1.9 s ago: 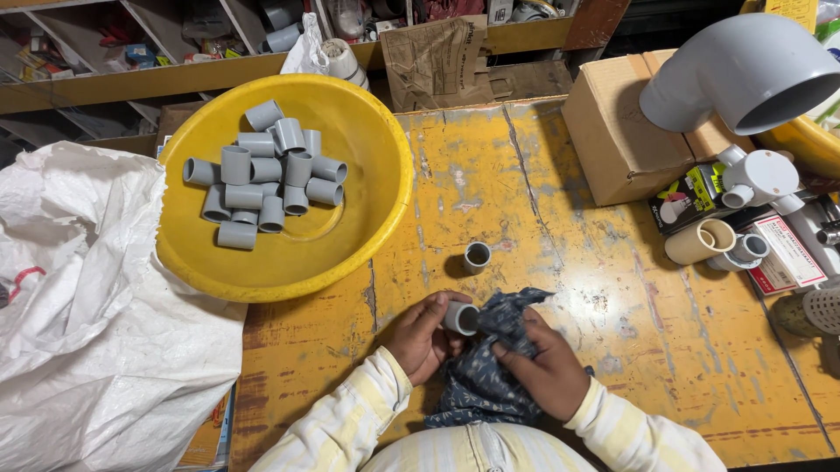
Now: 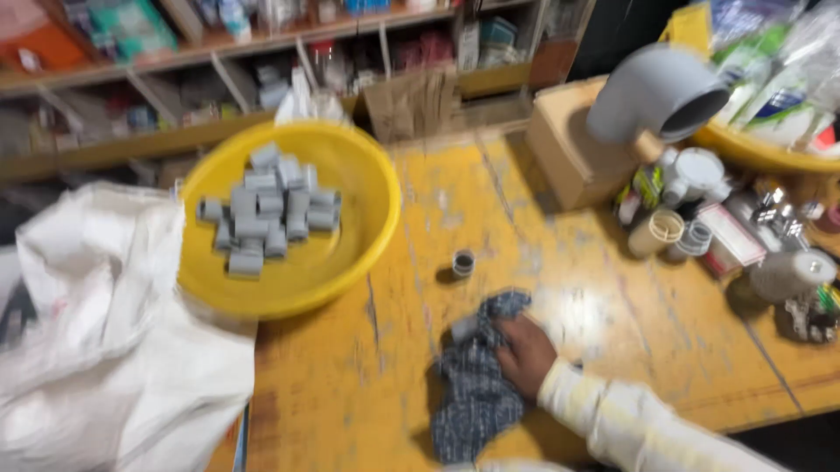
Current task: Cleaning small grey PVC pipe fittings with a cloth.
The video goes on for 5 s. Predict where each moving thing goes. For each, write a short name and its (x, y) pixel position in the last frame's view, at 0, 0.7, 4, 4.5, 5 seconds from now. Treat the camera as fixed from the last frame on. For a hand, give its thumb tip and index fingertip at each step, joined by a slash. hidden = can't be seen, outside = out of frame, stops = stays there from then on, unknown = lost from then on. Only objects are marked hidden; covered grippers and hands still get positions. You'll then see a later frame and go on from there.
small grey PVC pipe coupling: (463, 328) (474, 318) (477, 322) (481, 316) (484, 313)
dark blue floral cloth: (475, 383) (487, 370) (489, 379) (497, 364) (505, 342)
right hand: (502, 340)/(495, 319) (508, 334)/(500, 309) (507, 342)/(502, 315) (509, 339)/(501, 313) (505, 321)/(499, 308)

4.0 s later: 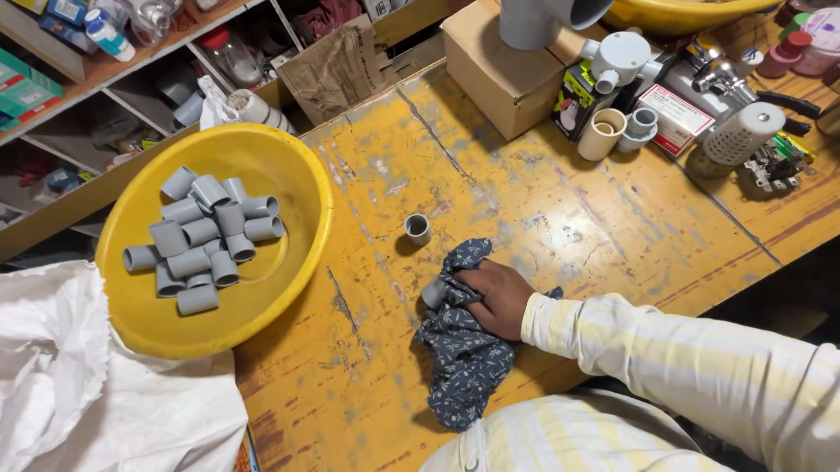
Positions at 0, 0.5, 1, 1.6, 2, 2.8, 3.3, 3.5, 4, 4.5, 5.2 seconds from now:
small grey PVC pipe coupling: (434, 292) (436, 285) (432, 285) (392, 270) (385, 293) (420, 298) (423, 295) (419, 295) (425, 292) stops
dark blue floral cloth: (462, 344) (465, 327) (460, 308) (438, 293) (455, 298) (460, 323) (448, 330) (453, 330) (460, 333) (462, 331) (460, 324)
right hand: (469, 302)/(457, 277) (470, 298)/(455, 275) (454, 287)/(446, 275) (409, 311)/(404, 265) (475, 248)/(482, 230) (469, 241)/(448, 274) (435, 320)/(418, 273) (442, 314)/(432, 269) (441, 305)/(427, 280) (444, 295)/(430, 265) (450, 307)/(439, 277)

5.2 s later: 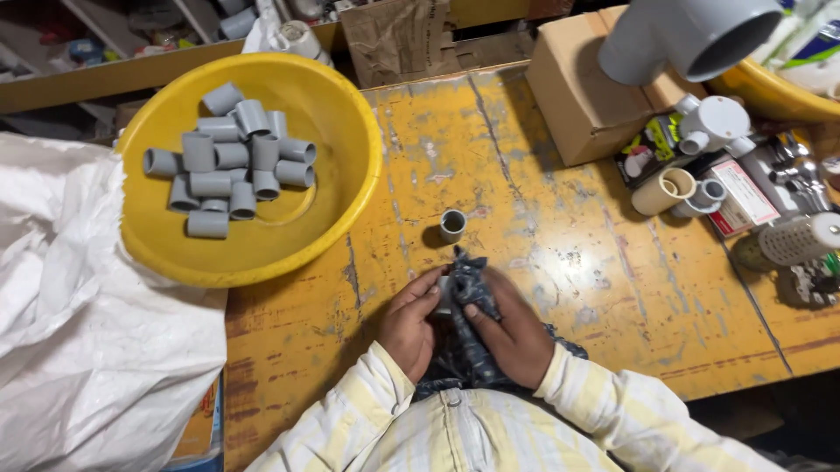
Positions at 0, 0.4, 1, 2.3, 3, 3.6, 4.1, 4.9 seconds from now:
small grey PVC pipe coupling: (444, 292) (433, 290) (414, 287) (451, 300) (460, 311) (536, 278) (509, 280) (472, 284)
dark blue floral cloth: (475, 330) (465, 337) (475, 333) (470, 334) (454, 351) (467, 313) (459, 317) (451, 323)
left hand: (435, 291)/(451, 269) (440, 279)/(454, 287) (395, 268)/(417, 265) (441, 290)/(458, 296) (449, 295)/(439, 315) (455, 318)/(442, 293) (458, 322)/(441, 314) (453, 341)/(429, 272)
right hand: (471, 310)/(468, 276) (461, 333)/(446, 314) (494, 277)/(495, 295) (495, 266)/(472, 256) (462, 327)/(457, 282) (541, 291)/(542, 253) (508, 301)/(513, 261) (465, 305)/(461, 281)

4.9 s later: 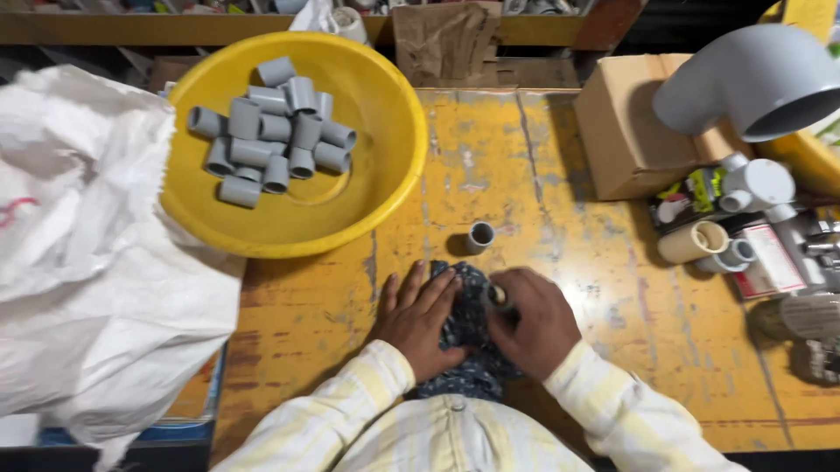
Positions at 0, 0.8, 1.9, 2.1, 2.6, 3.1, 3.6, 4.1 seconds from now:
small grey PVC pipe coupling: (497, 299) (503, 288) (508, 279) (494, 292) (499, 296) (501, 292) (493, 303) (613, 330)
dark blue floral cloth: (466, 334) (469, 340) (473, 339) (466, 338) (466, 340) (463, 339) (471, 343) (486, 339)
right hand: (486, 319)/(486, 293) (493, 305)/(505, 282) (502, 291)/(507, 257) (488, 312)/(497, 272) (487, 315)/(500, 293) (492, 317)/(493, 276) (491, 328)/(501, 308) (630, 320)/(615, 317)

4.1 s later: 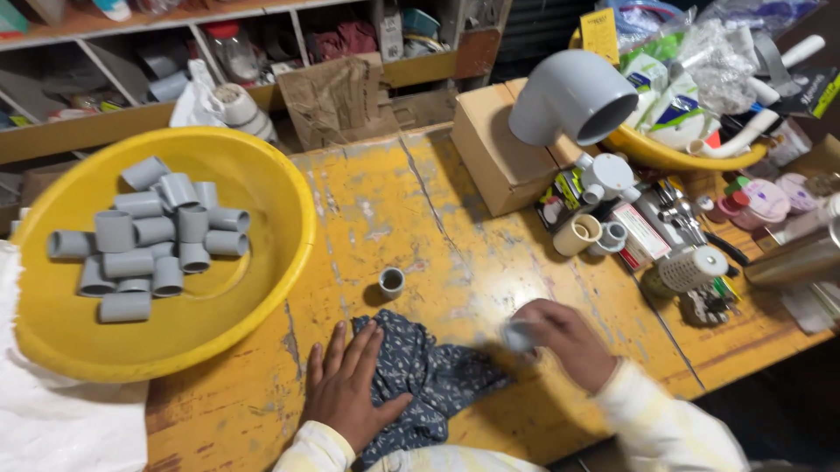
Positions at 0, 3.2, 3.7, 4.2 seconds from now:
right hand: (530, 324)/(519, 324) (715, 200)/(712, 182) (729, 170)/(733, 165) (738, 178)/(749, 159)

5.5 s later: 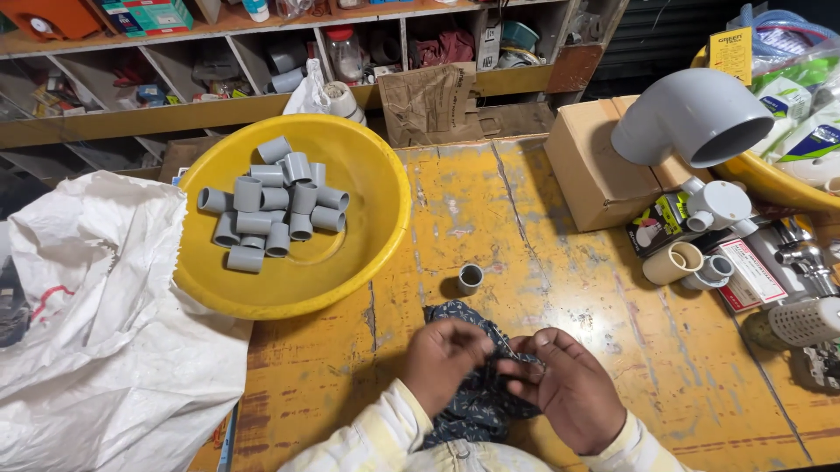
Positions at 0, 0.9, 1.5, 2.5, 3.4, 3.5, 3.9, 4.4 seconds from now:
thin metal pin tool: (522, 357) (553, 353) (565, 381) (513, 347) (508, 353) (507, 355) stops
left hand: (486, 344)/(483, 340) (485, 382)/(501, 348) (486, 387)/(502, 353) (483, 367)/(495, 336) (486, 372)/(497, 340) (487, 373)/(497, 341) (485, 374)/(498, 344) (488, 372)/(506, 335)
right hand: (541, 343)/(531, 345) (577, 360)/(572, 360) (581, 395)/(581, 400) (530, 351)/(525, 346) (511, 366)/(514, 360) (510, 370)/(513, 363) (514, 375)/(514, 365) (515, 375)/(517, 368)

